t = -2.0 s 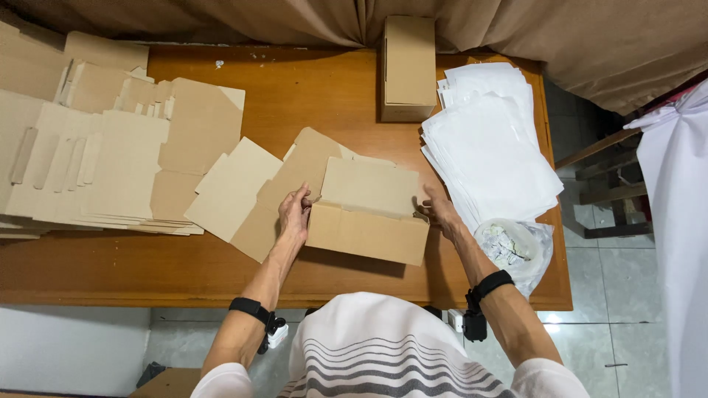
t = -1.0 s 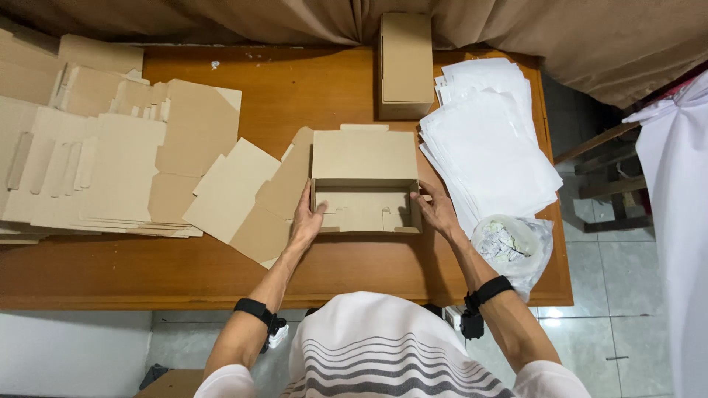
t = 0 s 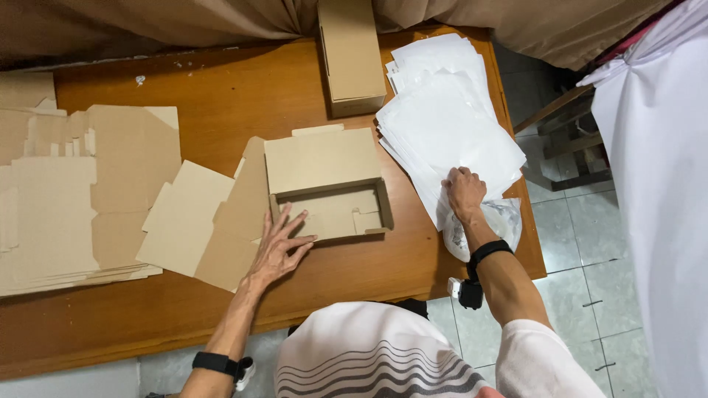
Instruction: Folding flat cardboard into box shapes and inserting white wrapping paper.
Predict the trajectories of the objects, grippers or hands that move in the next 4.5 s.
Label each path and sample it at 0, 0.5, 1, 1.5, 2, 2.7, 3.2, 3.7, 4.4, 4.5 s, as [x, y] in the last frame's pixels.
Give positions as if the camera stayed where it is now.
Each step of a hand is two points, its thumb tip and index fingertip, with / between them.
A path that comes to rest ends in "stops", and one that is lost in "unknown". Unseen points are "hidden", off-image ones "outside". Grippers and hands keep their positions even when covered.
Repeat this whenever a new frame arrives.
white wrapping paper sheet: [454, 135] [449, 138] [356, 177] [345, 187] [348, 187] [345, 187] [348, 183] [344, 188] stops
left hand: [311, 248]/[313, 239] [328, 242]/[327, 232] [301, 195]/[293, 179] [308, 186]/[305, 172] [302, 189]/[312, 174] [313, 186]/[307, 171] [316, 192]/[317, 177] [308, 191]/[314, 181] [316, 194]/[309, 191] [315, 195]/[308, 189]
right hand: [446, 182]/[452, 179] [438, 155]/[439, 153] [326, 206]/[334, 208] [365, 199]/[365, 187] [379, 179]/[386, 160] [352, 227]/[349, 215] [378, 179]/[377, 173] [392, 173]/[394, 163] [370, 186]/[369, 179] [380, 178]/[380, 170]

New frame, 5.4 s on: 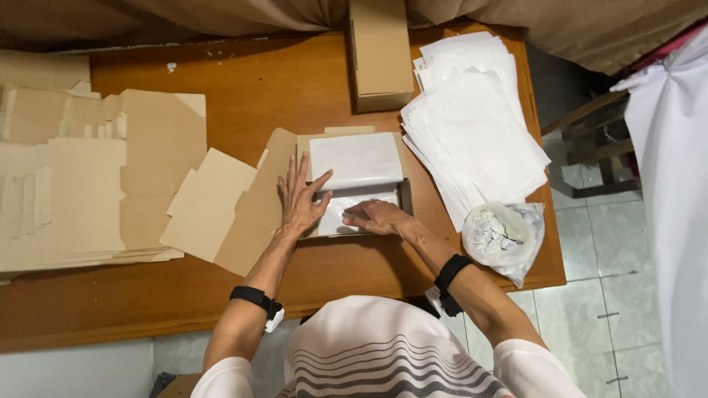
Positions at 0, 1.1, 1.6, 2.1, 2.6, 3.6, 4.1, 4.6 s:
white wrapping paper sheet: [356, 185] [359, 184] [359, 184] [359, 184] [358, 186] [354, 204] stops
small white sachet: hidden hidden [491, 223] [441, 197] [352, 221] hidden hidden hidden
left hand: [329, 196]/[331, 174] [325, 189]/[315, 154] [316, 191]/[302, 154] [318, 193]/[313, 161] [322, 173]/[315, 170] [311, 216]/[307, 211] [296, 197]/[299, 186] [311, 209]/[310, 201]
right hand: [346, 221]/[350, 214] [476, 211]/[479, 205] [484, 222]/[490, 217] [450, 198]/[448, 192] [399, 165]/[404, 153] [391, 207]/[391, 204] [405, 192]/[406, 176] [412, 202]/[412, 190]

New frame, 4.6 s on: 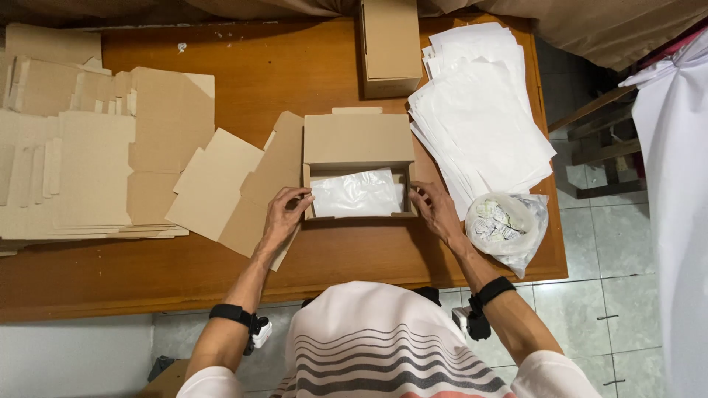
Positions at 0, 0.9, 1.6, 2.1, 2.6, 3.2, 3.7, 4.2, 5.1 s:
brown cardboard box: [358, 177] [360, 171] [361, 186] [363, 187] [361, 187] [359, 184] [359, 183] [361, 184] [373, 181]
left hand: [312, 198]/[311, 191] [315, 209]/[311, 186] [313, 211]/[292, 177] [331, 223]/[327, 198] [345, 223]/[344, 189] [346, 215]/[347, 189] [346, 217]/[345, 189] [343, 217]/[346, 188] [349, 178]/[332, 161]
right hand: [412, 194]/[412, 183] [422, 177]/[417, 167] [418, 170]/[417, 160] [384, 213]/[388, 190] [376, 224]/[376, 191] [381, 216]/[377, 191] [380, 215]/[380, 185] [380, 216]/[381, 185] [397, 204]/[417, 211]

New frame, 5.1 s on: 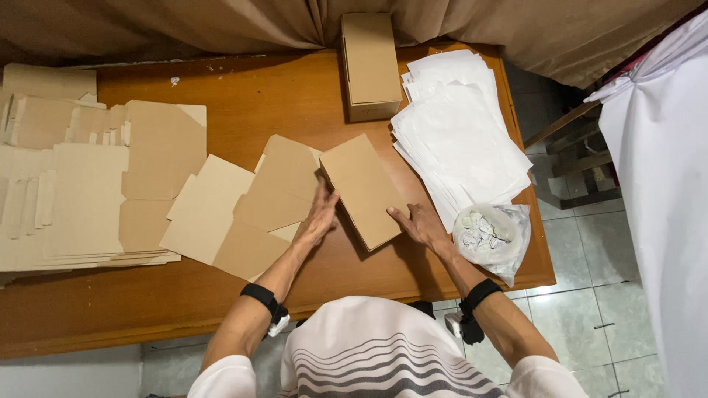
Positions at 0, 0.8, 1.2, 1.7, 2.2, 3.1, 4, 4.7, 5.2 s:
brown cardboard box: [364, 191] [365, 46] outside outside outside outside [351, 52] stops
brown cardboard box: [241, 208] [241, 208] [241, 208] [241, 208] [241, 208] [241, 208] [258, 201] [327, 199] [327, 198]
left hand: [340, 189]/[323, 174] [353, 128]/[334, 108] [366, 64]/[349, 46] [365, 69]/[341, 69] [366, 71]/[343, 69] [366, 75]/[350, 71] [301, 214]/[269, 194] [336, 254]/[334, 213] [283, 208]/[274, 199]
right hand: [388, 212]/[409, 218] [393, 123]/[397, 113] [401, 53]/[405, 52] [395, 65]/[400, 73] [398, 70]/[398, 85] [397, 75]/[398, 88] [401, 144]/[403, 161] [375, 254]/[359, 211] [369, 223]/[361, 213]

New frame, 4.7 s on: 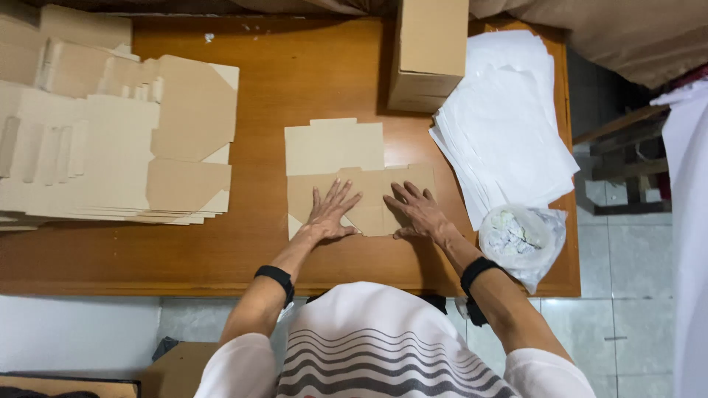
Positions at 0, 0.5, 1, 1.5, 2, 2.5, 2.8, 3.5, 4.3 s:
brown cardboard box: [354, 179] [353, 178] [361, 186] [373, 169] [376, 174] [363, 179] [358, 177] [370, 178] [368, 178]
left hand: [357, 236]/[361, 194] [311, 182]/[301, 172] [296, 172]/[294, 172] [330, 173]/[315, 139] [314, 150]/[320, 144] [303, 160]/[306, 150] [298, 157]/[294, 144] [332, 187]/[328, 169] [346, 184]/[310, 148]
right hand: [398, 242]/[387, 196] [397, 210]/[389, 199] [382, 154]/[376, 147] [382, 129]/[378, 121] [380, 219]/[376, 201] [388, 196]/[397, 172] [403, 190]/[407, 171] [417, 188]/[410, 171] [400, 183]/[432, 153]

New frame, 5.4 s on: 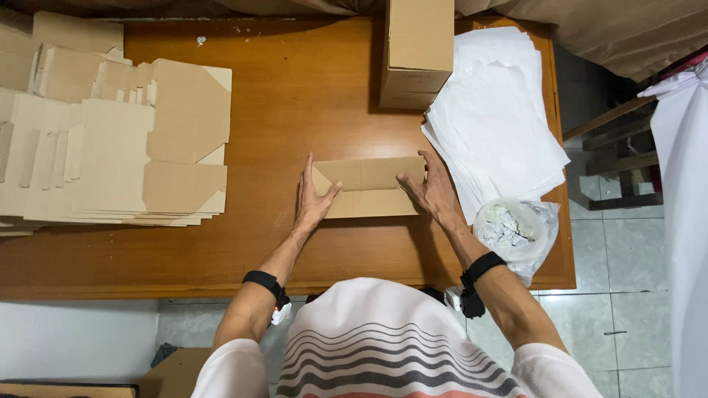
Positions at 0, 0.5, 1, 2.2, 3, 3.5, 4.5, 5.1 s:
brown cardboard box: [368, 187] [362, 193] [340, 165] [351, 165] [349, 164] [356, 166] [365, 178] [365, 178]
white wrapping paper sheet: hidden hidden hidden hidden [486, 135] [487, 127] [358, 160] [365, 165]
left hand: [340, 185]/[310, 154] [295, 165]/[313, 184] [268, 174]/[271, 180] [301, 192]/[294, 157] [329, 197]/[295, 156] [331, 199]/[304, 154] [335, 168]/[329, 150] [344, 179]/[347, 165]
right hand: [397, 175]/[422, 150] [426, 159]/[416, 175] [412, 155]/[401, 166] [409, 176]/[416, 161] [482, 192]/[488, 170] [490, 150]/[490, 154] [363, 179]/[370, 169] [373, 208]/[376, 197]

